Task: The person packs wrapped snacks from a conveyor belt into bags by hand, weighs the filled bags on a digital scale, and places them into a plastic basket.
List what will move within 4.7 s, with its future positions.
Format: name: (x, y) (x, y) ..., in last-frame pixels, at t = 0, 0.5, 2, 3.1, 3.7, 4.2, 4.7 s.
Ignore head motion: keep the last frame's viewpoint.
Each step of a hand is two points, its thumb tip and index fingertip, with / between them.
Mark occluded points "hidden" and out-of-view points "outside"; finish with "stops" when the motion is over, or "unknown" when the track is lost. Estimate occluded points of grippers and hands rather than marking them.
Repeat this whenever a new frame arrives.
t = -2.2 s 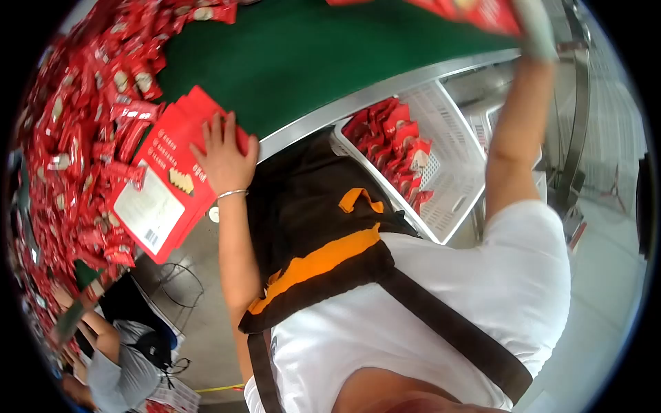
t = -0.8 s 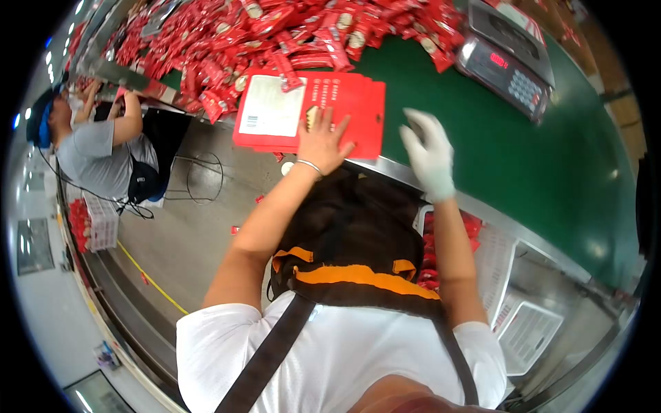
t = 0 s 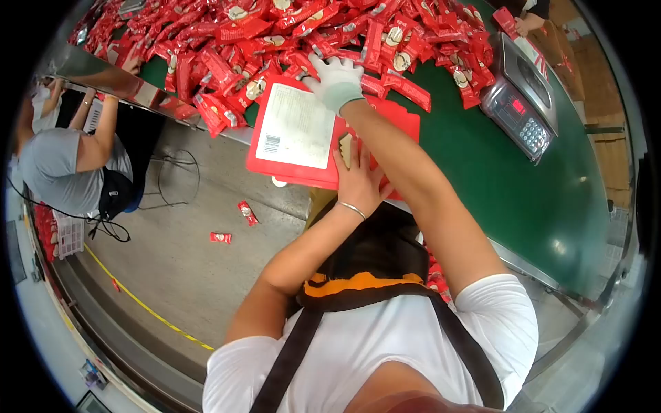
red snack pouch: (315, 132) (327, 129) (326, 128) (345, 136) (346, 135) (348, 137) (350, 140)
bunch of red wrapped snacks: (322, 70) (434, 127) (407, 149) hidden hidden hidden hidden
red wrapped snack: (407, 90) (407, 90) (407, 90) (407, 90) (457, 118) (443, 118) hidden
red wrapped snack: hidden (414, 100) (414, 100) (414, 100) (414, 100) (431, 125) hidden
left hand: (390, 183)/(384, 148) (385, 160)/(372, 153) (378, 133)/(374, 130) (337, 100)/(337, 87) (351, 119)/(344, 89) unknown
right hand: (308, 76)/(316, 53) (441, 140)/(447, 112) (422, 168)/(423, 141) (366, 158)/(359, 145) (461, 131)/(466, 112) (446, 138)/(448, 108) (415, 156)/(409, 139)

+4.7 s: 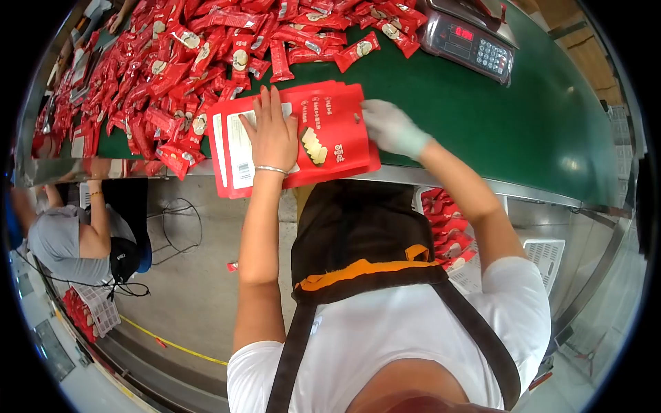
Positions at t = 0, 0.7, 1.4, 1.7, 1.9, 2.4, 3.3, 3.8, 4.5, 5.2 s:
red snack pouch: (297, 134) (291, 134) (295, 136) (291, 134) (292, 135) (293, 139) (288, 137) (283, 136) (285, 134) (281, 128)
bunch of red wrapped snacks: (357, 51) (306, 29) (375, 121) hidden hidden hidden hidden hidden hidden hidden
left hand: (291, 112)/(272, 87) (297, 115)/(283, 92) (296, 116)/(284, 88) (293, 115)/(280, 87) (293, 118)/(283, 93) (301, 112)/(288, 83) (301, 120)/(288, 91) (307, 121)/(292, 93) (313, 95)/(307, 81) (282, 78)/(281, 73)
right hand: (366, 124)/(351, 110) (325, 41)/(319, 22) (395, 136)/(383, 112) (340, 113)/(335, 98) (347, 103)/(341, 93) (317, 125)/(308, 117) (352, 120)/(344, 106) (331, 111)/(321, 103) (301, 132)/(290, 114) (349, 68)/(340, 61)

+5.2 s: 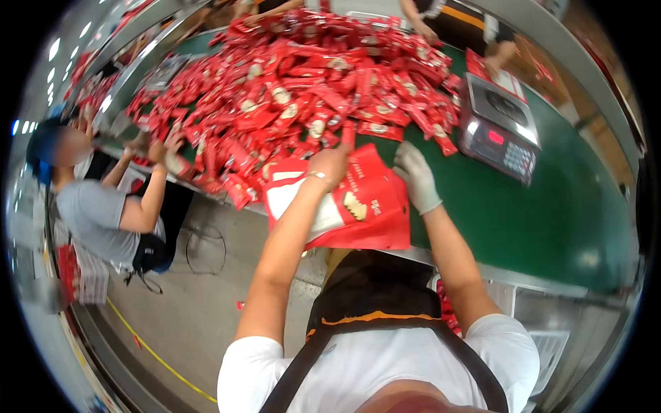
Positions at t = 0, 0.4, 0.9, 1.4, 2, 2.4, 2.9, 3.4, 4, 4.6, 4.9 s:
red snack pouch: (339, 196) (430, 129) (519, 128) (519, 128) (537, 181) (544, 224) (569, 270) (586, 258) (560, 259) stops
left hand: (349, 155)/(349, 152) (411, 187)/(417, 167) (412, 249)/(413, 218) (412, 247)/(412, 216) (412, 246)/(414, 216) (408, 246)/(412, 217) (407, 244)/(412, 216) (406, 244)/(413, 217) (382, 230)/(379, 207) (373, 207)/(365, 207) (374, 193)/(363, 186)
right hand: (401, 160)/(395, 152) (462, 140)/(459, 137) (522, 169)/(509, 170) (504, 180)/(496, 184) (555, 136)/(550, 136) (571, 232)/(569, 224) (582, 279)/(583, 277) (596, 270)/(596, 267) (486, 206)/(493, 197) (375, 133)/(367, 116) (391, 151)/(384, 129)

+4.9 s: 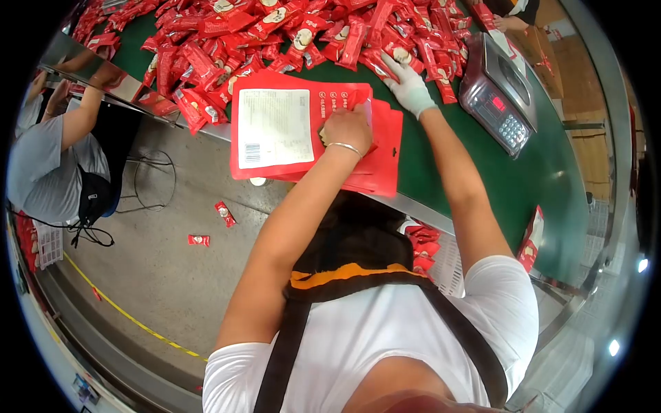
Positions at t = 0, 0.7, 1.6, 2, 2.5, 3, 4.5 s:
red snack pouch: (299, 126) (345, 136) (344, 141) (344, 141) (343, 141) (343, 142) (341, 147)
bunch of red wrapped snacks: hidden (418, 75) (418, 75) (423, 85) (410, 60) (419, 160) hidden
left hand: (365, 127)/(352, 116) (416, 153)/(414, 148) (340, 122)/(338, 94) (344, 122)/(339, 94) (344, 122)/(340, 97) (347, 123)/(341, 94) (354, 131)/(351, 96)
right hand: (389, 83)/(387, 57) (370, 154)/(354, 134) (386, 154)/(374, 142) (423, 84)/(428, 71) (406, 77)/(420, 50) (418, 175)/(413, 147) (380, 169)/(365, 149)

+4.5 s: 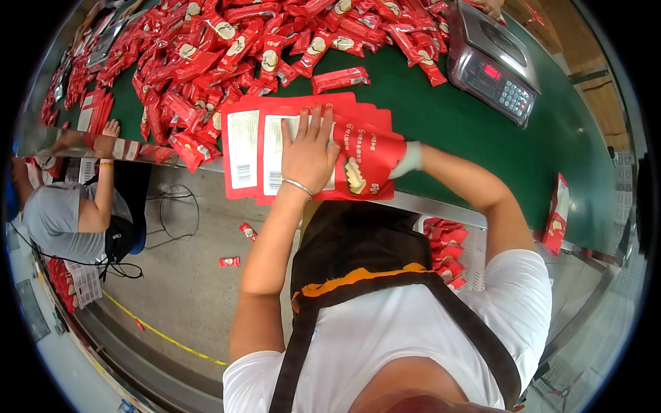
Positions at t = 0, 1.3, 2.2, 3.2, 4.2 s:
bunch of red wrapped snacks: (341, 80) (434, 151) hidden hidden hidden
bunch of red wrapped snacks: hidden hidden hidden (402, 36) (414, 165)
left hand: (335, 140)/(324, 106) (330, 135)/(324, 108) (333, 142)/(330, 111) (335, 142)/(336, 112) (340, 142)/(338, 112)
right hand: (373, 171)/(355, 154) (439, 163)/(444, 129) (383, 158)/(369, 142) (404, 50)/(413, 37) (409, 161)/(406, 151)

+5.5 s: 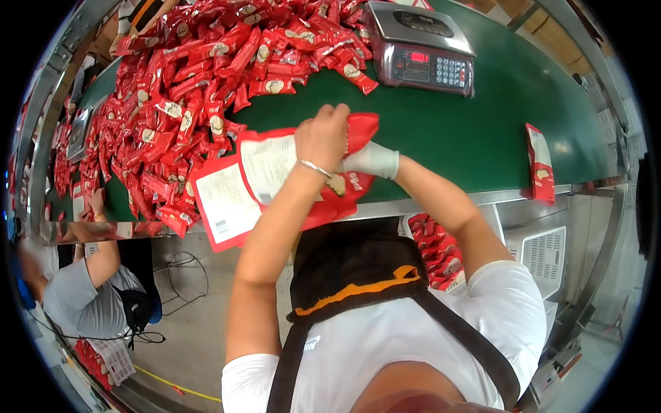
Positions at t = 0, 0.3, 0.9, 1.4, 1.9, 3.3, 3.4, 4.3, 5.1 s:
red snack pouch: (299, 163) (425, 29) (448, 45) (448, 45) hidden (544, 178) (555, 205) hidden hidden
red snack pouch: (229, 201) (229, 201) (229, 201) (229, 201) (229, 201) (229, 201) (229, 201) (229, 201) (218, 219)
left hand: (337, 122)/(334, 119) (344, 175)/(341, 152) (358, 194)/(347, 170) (358, 194)/(348, 169) (351, 191)/(347, 170) (343, 189)/(343, 169) (343, 189)/(342, 169) (310, 199)/(308, 178) (335, 205)/(320, 190)
right hand: (337, 153)/(330, 137) (427, 40)/(423, 38) (446, 109)/(442, 113) (445, 104)/(441, 110) (525, 84)/(522, 80) (555, 196)/(555, 197) (567, 223)/(568, 223) (431, 254)/(428, 250) (180, 236)/(160, 238)

